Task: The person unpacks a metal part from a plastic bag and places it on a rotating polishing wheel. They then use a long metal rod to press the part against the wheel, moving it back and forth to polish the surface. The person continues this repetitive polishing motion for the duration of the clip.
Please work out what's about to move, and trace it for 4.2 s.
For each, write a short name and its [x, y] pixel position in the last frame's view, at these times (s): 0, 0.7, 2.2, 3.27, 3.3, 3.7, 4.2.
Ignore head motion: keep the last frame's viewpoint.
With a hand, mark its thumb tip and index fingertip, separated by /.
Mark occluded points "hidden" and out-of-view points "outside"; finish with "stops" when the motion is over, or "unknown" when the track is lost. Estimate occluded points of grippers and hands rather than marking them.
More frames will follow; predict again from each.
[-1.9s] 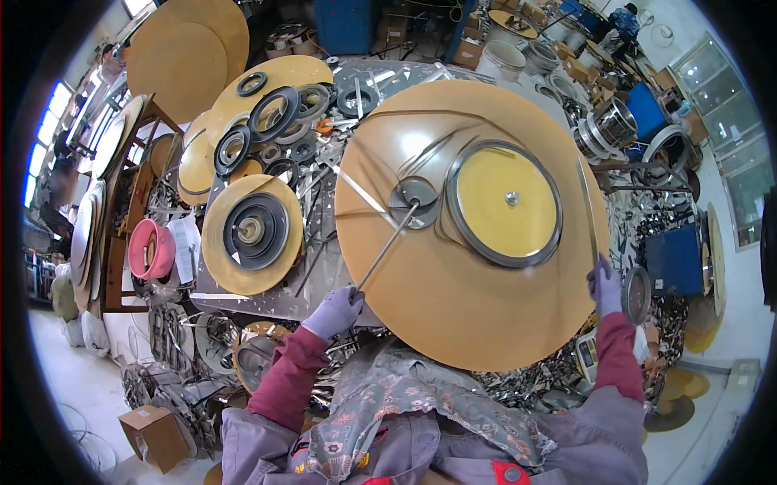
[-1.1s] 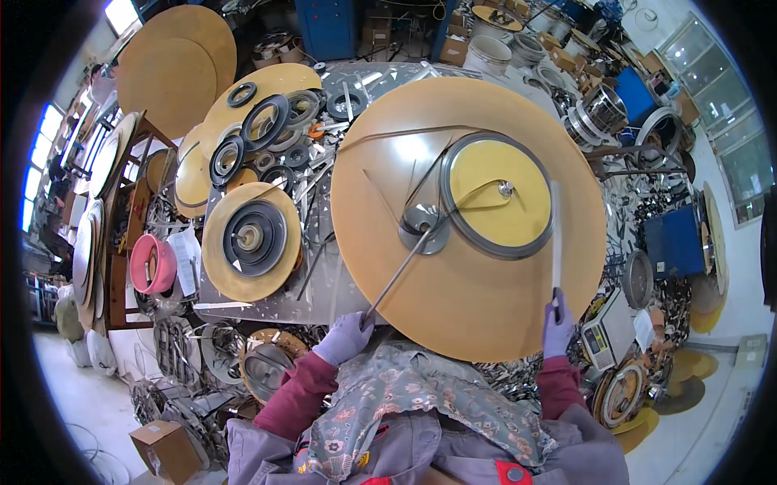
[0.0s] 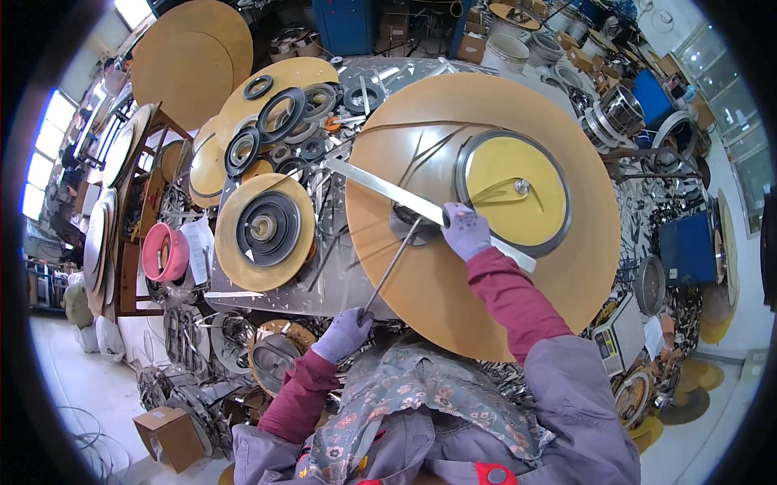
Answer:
long round metal rod: [392, 266] [402, 234] [398, 236] [410, 261] [409, 253] [399, 250] [398, 221]
flat steel ruler-like bar: [419, 206] hidden [510, 155] [288, 180] [298, 173] [574, 136] [606, 251]
small grey metal disc with hub: [415, 219] [427, 191] [426, 192] [429, 200] [429, 200] [430, 202] [433, 181]
left hand: [372, 318]/[364, 320] [380, 283]/[374, 291] [373, 283]/[366, 290] [397, 299]/[392, 301] [394, 291]/[388, 297] [371, 300]/[367, 302] [371, 266]/[364, 274]
right hand: [446, 222]/[447, 211] [628, 388]/[629, 391] [557, 201]/[558, 174] [296, 170]/[292, 169] [310, 168]/[305, 165] [583, 170]/[588, 169] [613, 291]/[611, 285]

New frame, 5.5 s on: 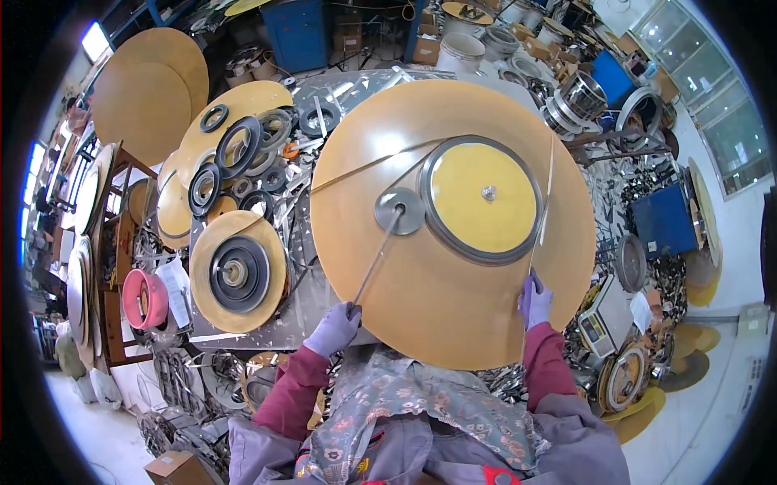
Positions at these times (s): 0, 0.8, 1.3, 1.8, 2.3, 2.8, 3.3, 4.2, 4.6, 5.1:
long round metal rod: [376, 258] [367, 256] [373, 260] [372, 260] [380, 276] [380, 276] [382, 279] [380, 285] [362, 296] [356, 268]
flat steel ruler-like bar: [537, 249] [533, 219] [539, 219] [519, 181] [496, 168] [476, 164] [471, 164] [538, 200] [541, 215] [539, 213]
small grey metal disc with hub: [399, 211] [393, 208] [399, 214] [397, 214] [405, 229] [405, 229] [405, 232] [403, 235] [384, 249] [378, 221]
left hand: [359, 308]/[353, 316] [350, 305]/[346, 314] [353, 312]/[348, 320] [352, 312]/[345, 316] [356, 325]/[353, 326] [355, 326]/[350, 329] [359, 331]/[353, 335] [360, 337]/[354, 339] [345, 350]/[339, 354] [338, 322]/[333, 331]
right hand: [529, 276]/[531, 269] [535, 271]/[541, 257] [538, 270]/[544, 256] [523, 224]/[528, 215] [507, 211]/[512, 202] [489, 207]/[492, 201] [486, 210]/[489, 204] [537, 253]/[545, 238] [543, 265]/[548, 252] [542, 263]/[546, 251]

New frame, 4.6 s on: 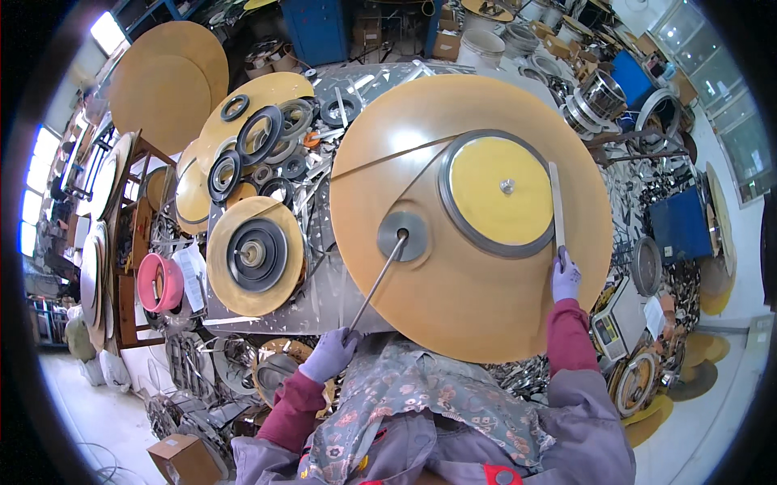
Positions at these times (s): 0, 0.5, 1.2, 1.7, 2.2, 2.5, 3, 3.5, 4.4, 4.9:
long round metal rod: [378, 283] [373, 255] [388, 245] [395, 259] [379, 258] [377, 253] [380, 256] [392, 259] [404, 272] [414, 288]
flat steel ruler-like bar: [559, 210] [557, 208] [558, 211] [557, 209] [438, 234] [526, 191] [518, 308] [480, 156] [469, 174] [566, 198]
small grey metal disc with hub: [402, 236] [395, 210] [417, 200] [423, 215] [400, 210] [400, 207] [404, 209] [416, 213] [428, 227] [441, 240]
left hand: [358, 336]/[351, 340] [353, 308]/[347, 317] [368, 292]/[361, 302] [371, 308]/[365, 315] [363, 308]/[357, 313] [358, 305]/[351, 310] [358, 306]/[353, 309] [371, 311]/[366, 315] [377, 320]/[372, 320] [388, 335]/[382, 337]
right hand: [559, 260]/[565, 248] [558, 259]/[562, 247] [561, 262]/[565, 251] [559, 260]/[563, 248] [477, 295]/[476, 277] [545, 245]/[550, 227] [554, 368]/[550, 355] [502, 207]/[506, 196] [494, 220]/[497, 209] [556, 251]/[563, 238]

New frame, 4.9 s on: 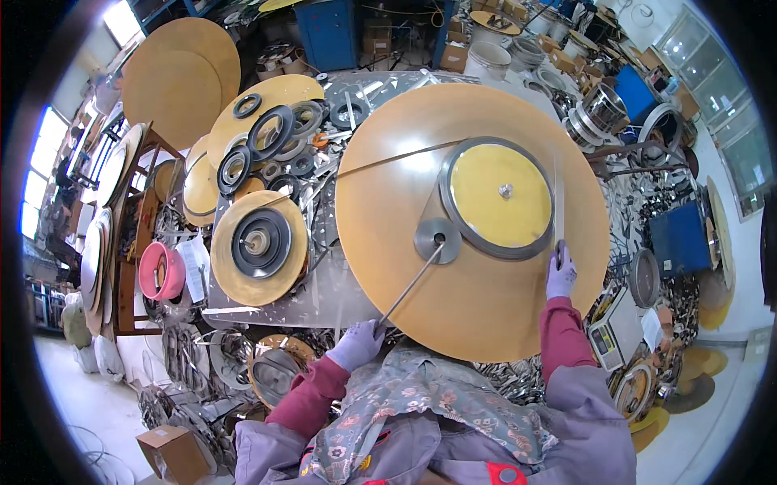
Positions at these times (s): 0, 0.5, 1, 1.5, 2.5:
long round metal rod: [410, 286] [395, 299] [365, 355] [329, 294] [332, 302]
flat steel ruler-like bar: [560, 204] [549, 205] [487, 226] [472, 219] [550, 221]
small grey metal disc with hub: [438, 240] [423, 251] [413, 251] stops
left hand: [383, 331]/[378, 334] [377, 355]/[370, 356] [360, 368]/[357, 366] [332, 333]/[318, 326] [383, 214]/[386, 202]
right hand: [551, 255]/[557, 244] [552, 252]/[558, 240] [512, 288]/[516, 269] [495, 262]/[497, 240] [398, 173]/[392, 159]

